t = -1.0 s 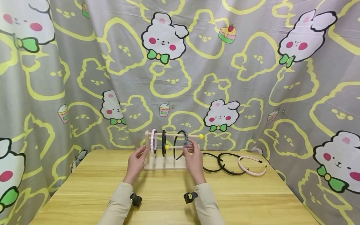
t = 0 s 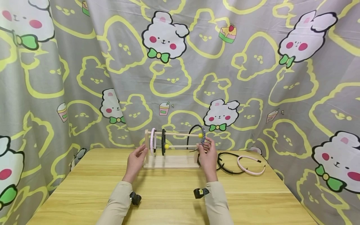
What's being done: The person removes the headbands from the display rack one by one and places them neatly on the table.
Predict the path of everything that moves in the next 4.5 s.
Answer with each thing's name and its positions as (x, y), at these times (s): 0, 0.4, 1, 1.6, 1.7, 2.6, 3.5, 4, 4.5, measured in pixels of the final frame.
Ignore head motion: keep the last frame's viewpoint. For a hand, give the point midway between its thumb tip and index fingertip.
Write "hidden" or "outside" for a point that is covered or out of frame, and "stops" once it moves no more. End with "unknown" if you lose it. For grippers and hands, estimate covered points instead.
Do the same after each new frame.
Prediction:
blue-gray patterned headband: (196, 137) (202, 136) (210, 133) (230, 133) (233, 136) (256, 163) (262, 181) (262, 183) (261, 184)
right hand: (203, 142) (208, 142) (216, 140) (236, 143) (240, 146) (265, 175) (269, 196) (268, 199) (266, 200)

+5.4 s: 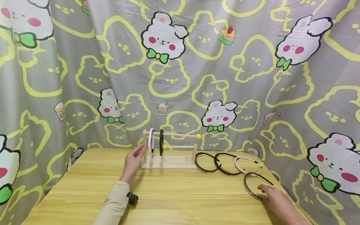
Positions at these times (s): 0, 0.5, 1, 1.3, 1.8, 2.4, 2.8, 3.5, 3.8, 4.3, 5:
black toothed headband: (161, 142) (161, 142) (161, 142) (161, 142) (161, 142) (161, 141) (169, 136) (184, 140) (183, 139) (186, 134) (187, 135)
right hand: (262, 196) (242, 177) (205, 161) (181, 155) (161, 144) (162, 141) (172, 139) (182, 148) (181, 147) (182, 143) (186, 145)

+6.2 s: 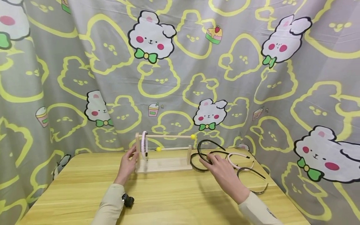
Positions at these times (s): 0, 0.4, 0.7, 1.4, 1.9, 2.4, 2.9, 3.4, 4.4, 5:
black toothed headband: (210, 152) (220, 169) (223, 176) (226, 180) (228, 184) stops
pale pink toothed headband: (144, 144) (144, 144) (144, 144) (144, 144) (144, 144) (144, 144) (144, 144) (144, 143) (166, 142) (176, 141)
right hand: (207, 163) (218, 180) (219, 185) (217, 192) (214, 197) (199, 180) (155, 159) (137, 153) (157, 156) (170, 154)

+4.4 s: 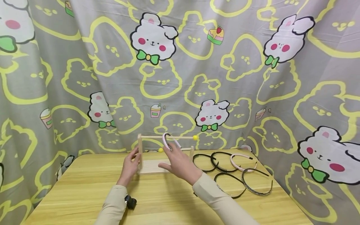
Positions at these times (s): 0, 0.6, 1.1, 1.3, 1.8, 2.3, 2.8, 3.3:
pale pink toothed headband: (168, 142) (179, 142) (185, 138) (191, 138) (206, 147) (206, 165) (200, 178) (202, 182)
right hand: (160, 157) (172, 155) (180, 152) (185, 153) (201, 164) (201, 184) (193, 198) (192, 202)

